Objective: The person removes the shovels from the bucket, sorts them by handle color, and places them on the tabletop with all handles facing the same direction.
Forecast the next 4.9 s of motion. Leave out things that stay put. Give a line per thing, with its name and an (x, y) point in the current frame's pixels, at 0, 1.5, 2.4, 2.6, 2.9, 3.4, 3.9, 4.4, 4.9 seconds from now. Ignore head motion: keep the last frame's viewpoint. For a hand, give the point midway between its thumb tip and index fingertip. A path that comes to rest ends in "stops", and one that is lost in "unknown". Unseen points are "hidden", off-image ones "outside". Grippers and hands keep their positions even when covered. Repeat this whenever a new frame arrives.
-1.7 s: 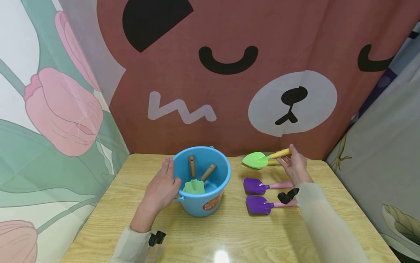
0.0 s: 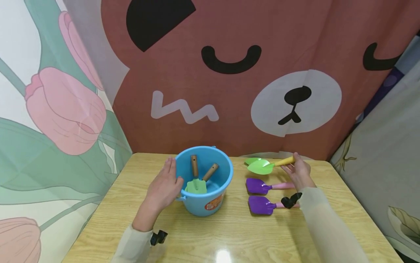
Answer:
green shovel with yellow handle: (269, 166) (270, 169) (270, 171) (270, 171) stops
right hand: (297, 153) (297, 157) (297, 159) (297, 159) (297, 160) (297, 162) (295, 162) (296, 163) (299, 166)

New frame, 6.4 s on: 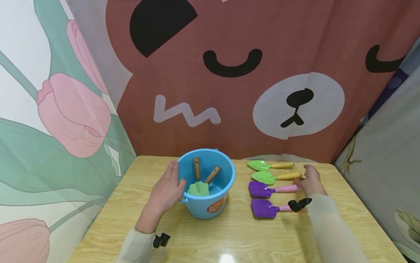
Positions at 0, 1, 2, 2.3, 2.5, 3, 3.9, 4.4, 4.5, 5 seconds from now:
right hand: (306, 167) (304, 168) (292, 165) (289, 163) (287, 162) (282, 159) (272, 154) (265, 151) (264, 150) (257, 147)

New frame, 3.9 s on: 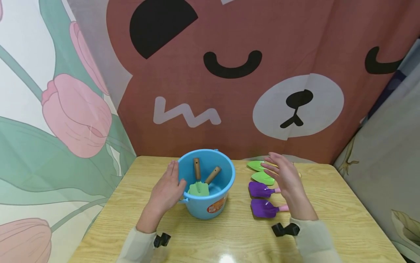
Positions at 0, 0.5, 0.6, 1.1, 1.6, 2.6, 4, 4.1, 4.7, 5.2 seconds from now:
right hand: (272, 154) (265, 151) (264, 150) (257, 147) (248, 146) (234, 146) (214, 149) (213, 149) (210, 150) (207, 151)

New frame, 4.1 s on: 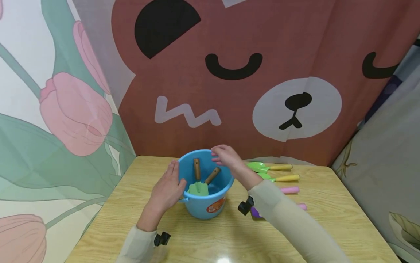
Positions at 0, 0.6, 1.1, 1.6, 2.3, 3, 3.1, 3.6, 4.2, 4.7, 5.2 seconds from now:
right hand: (214, 149) (210, 151) (208, 151) (204, 152) (201, 154) (199, 159) (199, 159) (198, 160) (198, 159) (197, 160) (195, 163)

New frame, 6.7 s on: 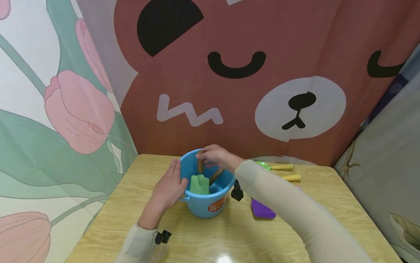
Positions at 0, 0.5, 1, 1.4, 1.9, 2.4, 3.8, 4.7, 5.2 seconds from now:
light green shovel with wooden handle: (200, 175) (205, 169) (206, 166) (207, 163) (210, 160) (214, 155) (244, 146) (269, 146) (284, 149)
right hand: (200, 154) (207, 148) (212, 144) (217, 141) (225, 138) (233, 135) (270, 131) (298, 134) (315, 138)

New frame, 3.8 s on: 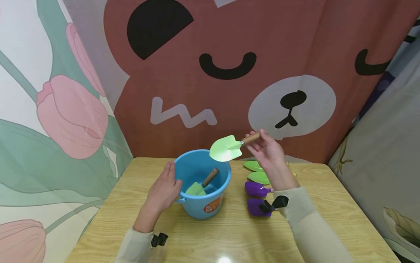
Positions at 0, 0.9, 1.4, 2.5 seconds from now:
light green shovel with wooden handle: (237, 145) (262, 144) (277, 147) (296, 152)
right hand: (263, 130) (290, 131) (306, 136) (327, 141)

